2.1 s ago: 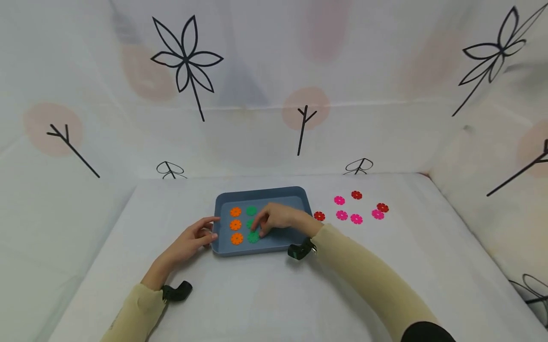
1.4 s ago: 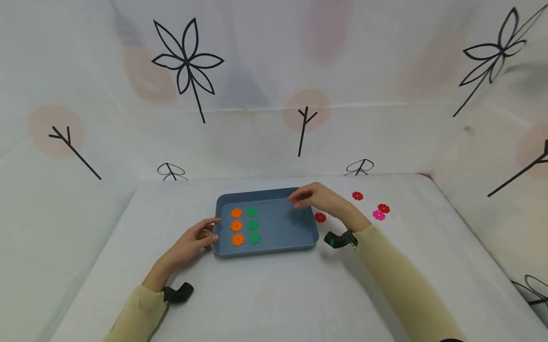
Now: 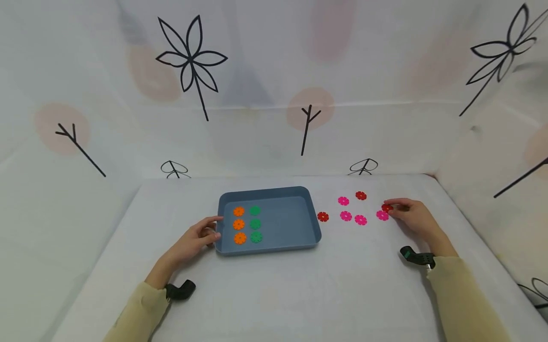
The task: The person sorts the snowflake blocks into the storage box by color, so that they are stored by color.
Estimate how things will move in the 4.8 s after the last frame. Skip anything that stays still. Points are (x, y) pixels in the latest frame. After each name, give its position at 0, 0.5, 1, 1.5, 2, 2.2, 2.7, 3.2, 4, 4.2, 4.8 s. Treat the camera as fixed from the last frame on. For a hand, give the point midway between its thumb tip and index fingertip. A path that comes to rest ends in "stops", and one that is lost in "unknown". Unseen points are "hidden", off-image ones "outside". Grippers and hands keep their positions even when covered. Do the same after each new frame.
red snowflake block: (387, 207) (392, 207) (394, 207) (394, 207) (398, 204) (397, 205) (391, 203) (365, 203) (324, 204) (317, 204) (298, 205)
right hand: (397, 209) (398, 208) (400, 206) (404, 203) (408, 201) (409, 203) (403, 201) (377, 200) (335, 203) (326, 203) (305, 204)

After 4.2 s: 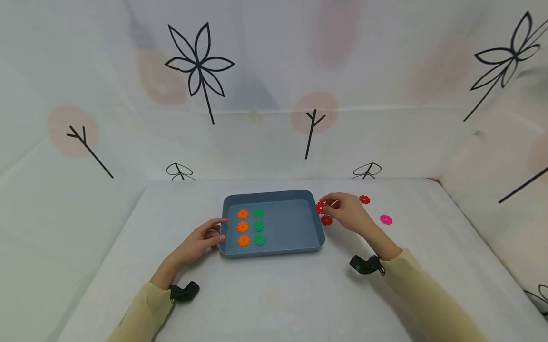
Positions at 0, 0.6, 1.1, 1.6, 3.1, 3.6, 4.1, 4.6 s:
red snowflake block: (321, 207) (302, 207) (288, 206) (278, 203) (272, 211) stops
right hand: (330, 206) (309, 207) (297, 204) (287, 201) (281, 209) (283, 210) (286, 204) (320, 193)

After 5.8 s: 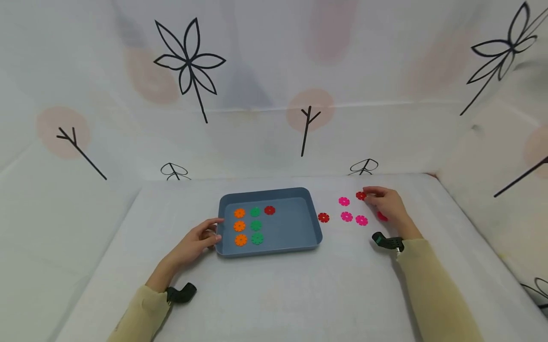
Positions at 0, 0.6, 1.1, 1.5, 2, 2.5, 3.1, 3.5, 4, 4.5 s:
red snowflake block: (360, 196) (361, 197) (362, 198) (366, 197) (366, 198) (367, 196) (364, 191) (347, 190) (317, 198) (297, 208)
right hand: (374, 193) (373, 194) (373, 197) (374, 197) (377, 193) (379, 191) (377, 187) (358, 187) (328, 196) (305, 207)

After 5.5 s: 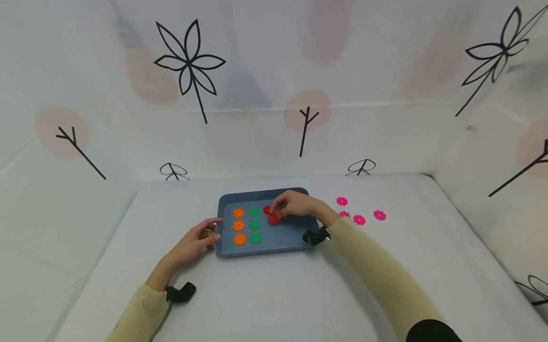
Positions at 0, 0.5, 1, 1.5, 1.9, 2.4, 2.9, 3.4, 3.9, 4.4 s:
right hand: (282, 217) (280, 219) (279, 220) (279, 220) (279, 222) (280, 218) (299, 198) (324, 205) (328, 216) (329, 217)

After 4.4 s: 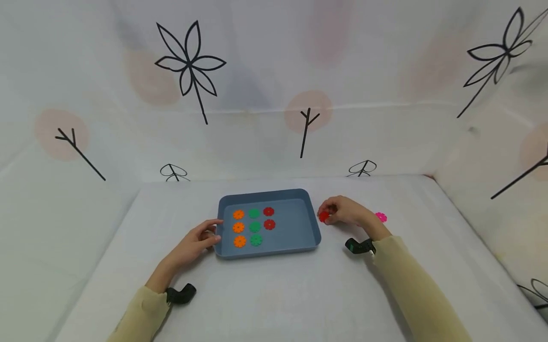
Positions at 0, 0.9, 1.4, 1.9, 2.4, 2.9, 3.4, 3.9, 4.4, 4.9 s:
red snowflake block: (324, 216) (326, 210) (323, 211) (324, 206) (325, 202) (310, 204) (292, 210) (279, 223) (275, 235) (273, 236)
right hand: (330, 219) (332, 206) (332, 210) (334, 206) (334, 203) (319, 205) (301, 210) (288, 222) (284, 234) (282, 237)

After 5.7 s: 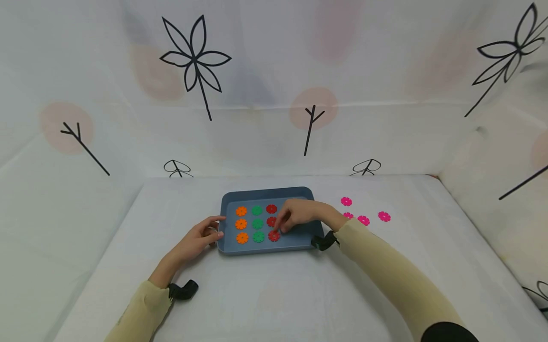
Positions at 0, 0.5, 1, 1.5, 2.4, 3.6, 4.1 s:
right hand: (286, 231) (303, 210) (347, 194) (362, 196) (357, 199) (357, 201) (360, 198)

